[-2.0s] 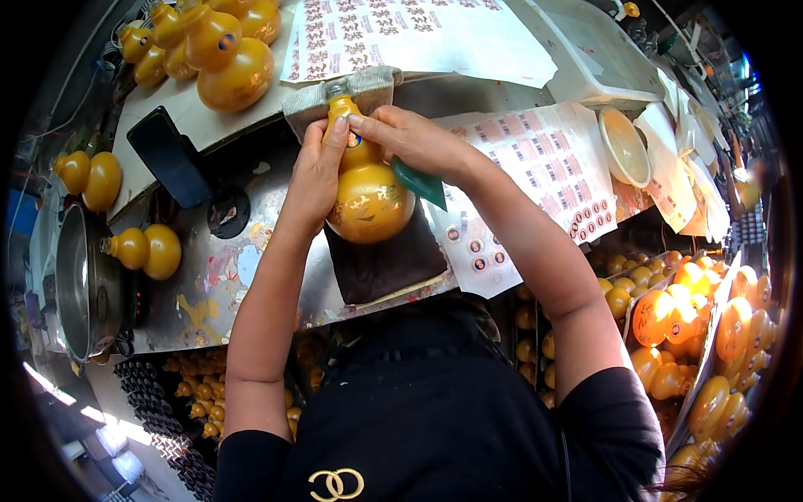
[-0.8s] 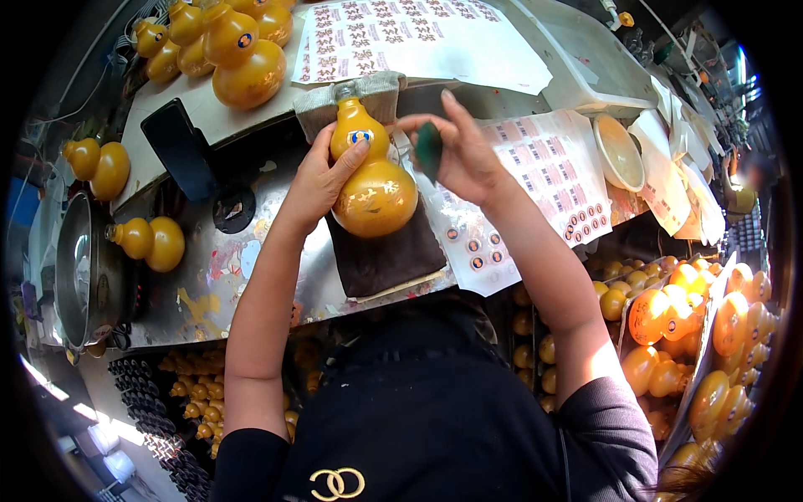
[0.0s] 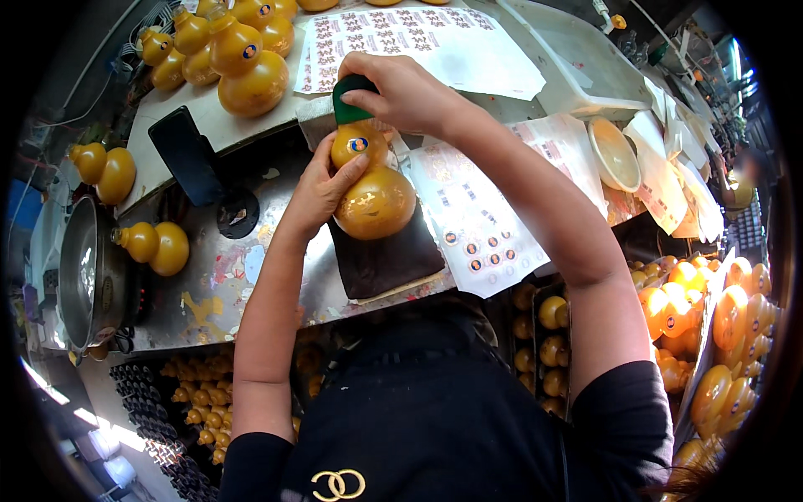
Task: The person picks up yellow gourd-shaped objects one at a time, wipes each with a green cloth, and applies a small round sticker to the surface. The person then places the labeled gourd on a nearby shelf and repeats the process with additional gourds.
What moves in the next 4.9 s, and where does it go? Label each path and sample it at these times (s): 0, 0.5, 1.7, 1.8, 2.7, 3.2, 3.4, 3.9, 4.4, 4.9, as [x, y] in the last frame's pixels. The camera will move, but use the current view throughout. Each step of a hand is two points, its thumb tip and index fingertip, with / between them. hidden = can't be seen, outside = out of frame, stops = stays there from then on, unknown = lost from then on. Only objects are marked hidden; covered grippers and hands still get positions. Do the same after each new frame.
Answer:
yellow gourd-shaped bottle: [370, 178] [369, 178] [371, 180] [371, 180] [377, 207] [89, 95] [113, 93] [130, 112] stops
green squeegee card: [353, 99] [362, 185] [384, 121] [380, 126] [439, 171] [459, 209] [454, 216] [463, 211] [472, 218] [469, 236]
left hand: [363, 157]/[356, 134] [321, 129]/[360, 129] [328, 136]/[356, 133] [326, 137]/[355, 133] [347, 157]/[358, 154] unknown
right hand: [345, 101]/[343, 83] [388, 182]/[379, 169] [375, 122]/[379, 97] [368, 127]/[370, 101] [446, 178]/[443, 158] [465, 212]/[464, 194] [458, 221]/[458, 203] [466, 213]/[468, 197] [476, 218]/[476, 201] [477, 236]/[478, 219]

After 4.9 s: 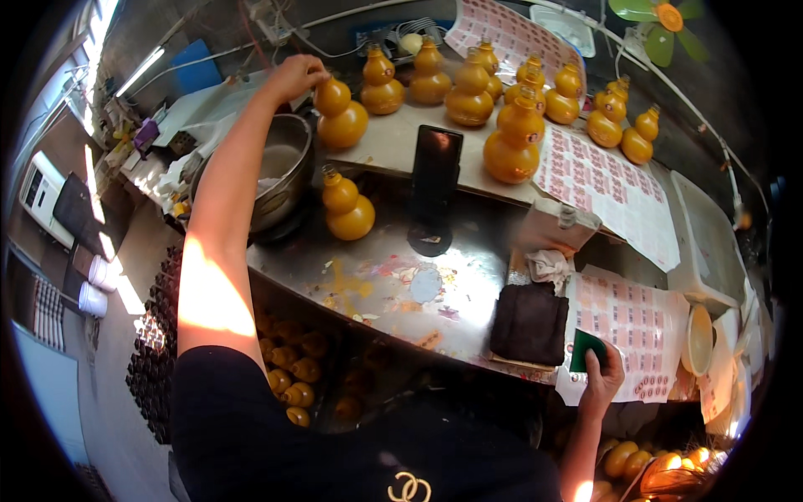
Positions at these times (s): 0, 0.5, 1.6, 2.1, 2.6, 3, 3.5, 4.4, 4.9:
yellow gourd-shaped bottle: [339, 115] [251, 141] [232, 175] [226, 162] [536, 282] [540, 274] [544, 275] [548, 271] [552, 271]
green squeegee card: [586, 351] [580, 340] [583, 348] [591, 355] [548, 355] [562, 333] [627, 245] [569, 382] [555, 383]
gold lettering decal: hidden hidden hidden hidden hidden hidden [622, 199] [605, 276] [550, 289]
left hand: [323, 74]/[317, 73] [244, 121]/[242, 115] [242, 160]/[239, 154] [182, 117]/[183, 116] [561, 223]/[552, 216] [525, 314]/[544, 270] [532, 316]/[548, 273] [533, 317]/[534, 252] [549, 287]/[536, 249]
right hand: [591, 354]/[598, 342] [590, 338]/[592, 329] [595, 348]/[597, 338] [610, 334]/[600, 350] [537, 308]/[557, 278] [562, 278]/[559, 267] [632, 218]/[624, 208] [575, 324]/[599, 275] [562, 321]/[583, 294]

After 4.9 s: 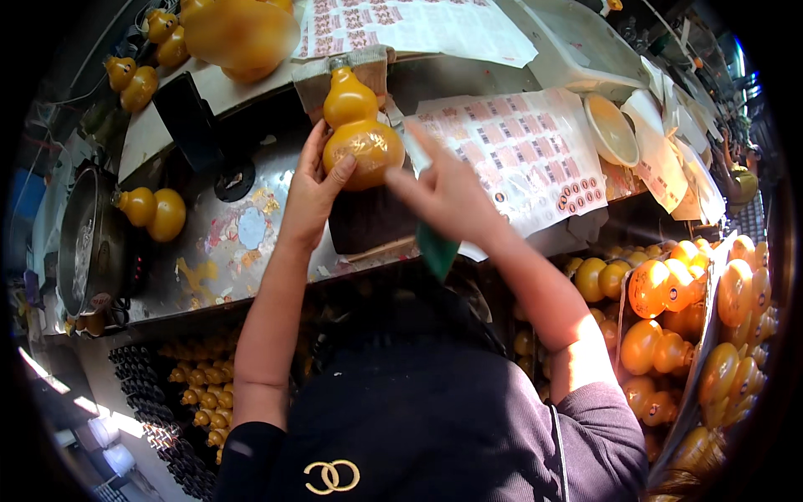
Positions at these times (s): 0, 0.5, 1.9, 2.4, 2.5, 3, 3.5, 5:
green squeegee card: [437, 251] [434, 202] [427, 209] [422, 210] [420, 205] [401, 180] [418, 180] [435, 183]
right hand: [391, 181]/[415, 136] [385, 153]/[381, 147] [386, 157]/[385, 144] [383, 154]/[387, 147] [402, 141]/[399, 143] [403, 174]/[419, 162] [423, 163]/[433, 158] [394, 128]/[397, 136]

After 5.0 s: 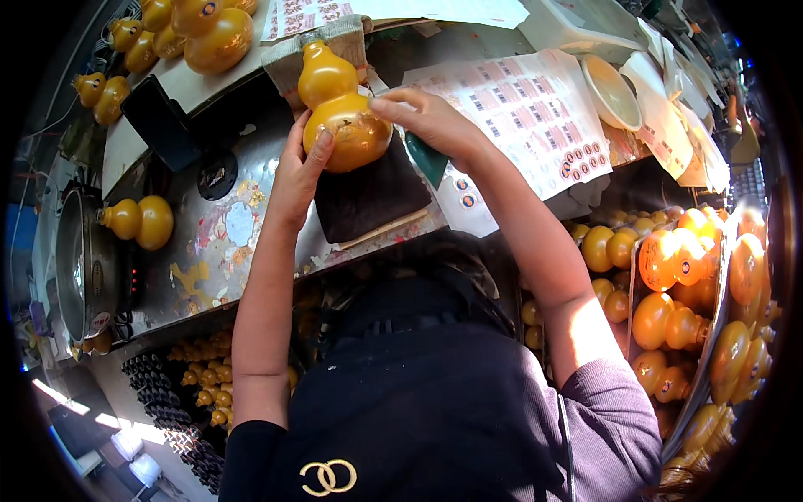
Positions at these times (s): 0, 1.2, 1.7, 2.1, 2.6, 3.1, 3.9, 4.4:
green squeegee card: [427, 158] [413, 158] [400, 128] [389, 115] [373, 79] [377, 72] [335, 183] [343, 107]
gold lettering decal: [348, 128] [345, 142] [343, 135] [342, 138] [350, 134] [352, 131] [364, 127] [365, 138]
left hand: [328, 128]/[318, 110] [299, 122]/[316, 110] [297, 121]/[305, 103] [289, 122]/[310, 106] [292, 118]/[315, 107] [300, 112]/[326, 106] [321, 107]/[341, 108] [316, 111]/[335, 106]
right hand: [377, 103]/[382, 111] [376, 93]/[365, 121] [398, 125]/[402, 122] [389, 111]/[395, 93] [367, 80]/[366, 53] [366, 84]/[361, 53] [364, 204]/[328, 196] [349, 114]/[327, 82]

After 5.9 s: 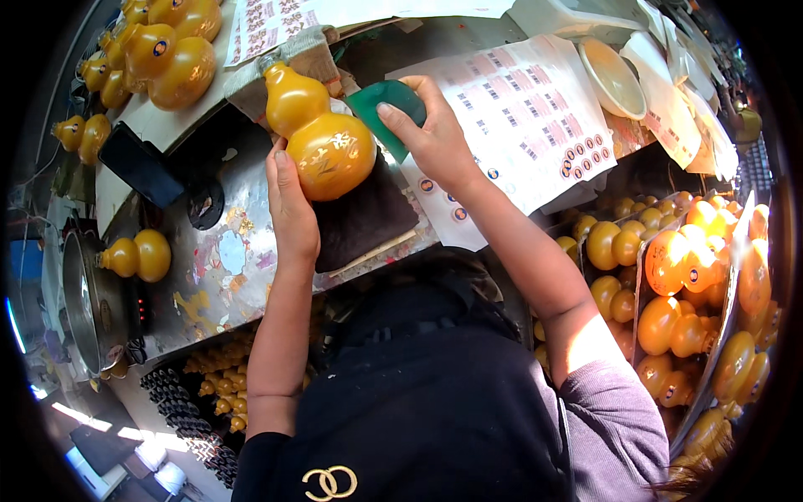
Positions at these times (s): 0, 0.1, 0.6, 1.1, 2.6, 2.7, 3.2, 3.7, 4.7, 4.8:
green squeegee card: [386, 113] [381, 113] [364, 135] [345, 180] [536, 253] [541, 248] [366, 72] [387, 87] [377, 134] [378, 133]
small round sticker: hidden hidden hidden hidden [537, 207] [526, 186] [300, 101] stops
left hand: [273, 154]/[294, 131] [269, 155]/[294, 130] [271, 154]/[294, 129] [280, 147]/[305, 131] [331, 192]/[283, 138] [328, 195]/[286, 144] [304, 185]/[277, 136] [283, 107]/[285, 94] [286, 107]/[291, 96] [284, 106]/[291, 96]
right hand: [381, 111]/[392, 92] [376, 113]/[386, 88] [354, 147]/[376, 98] [363, 203]/[345, 180] [533, 208]/[532, 211] [530, 189]/[529, 193] [306, 100]/[307, 83] [295, 64]/[330, 73] [302, 92]/[320, 104] [303, 90]/[320, 104]

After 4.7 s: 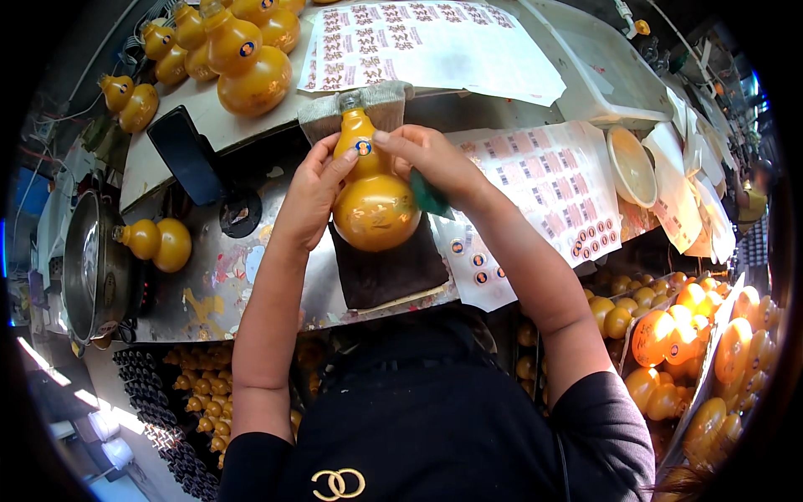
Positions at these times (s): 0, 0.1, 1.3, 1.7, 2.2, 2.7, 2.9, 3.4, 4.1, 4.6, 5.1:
green squeegee card: [429, 196] [431, 195] [427, 196] [427, 198] [429, 186] [429, 198] [428, 199] [428, 149] [372, 105] [383, 186] [367, 112]
left hand: [354, 150]/[354, 138] [352, 148]/[354, 137] [349, 142]/[359, 135] [352, 142]/[360, 135] [361, 155]/[361, 136] [351, 133]/[362, 136] [345, 135]/[360, 137] [362, 151]/[363, 140] [349, 150]/[362, 137] [336, 152]/[358, 134] [355, 149]/[364, 137]
right hand: [374, 142]/[381, 153] [375, 140]/[382, 154] [370, 145]/[380, 156] [366, 144]/[380, 157] [363, 132]/[383, 165] [368, 142]/[384, 162] [368, 141]/[380, 161] [431, 123]/[414, 121] [370, 118]/[362, 95] [395, 192]/[378, 181] [357, 114]/[354, 91]

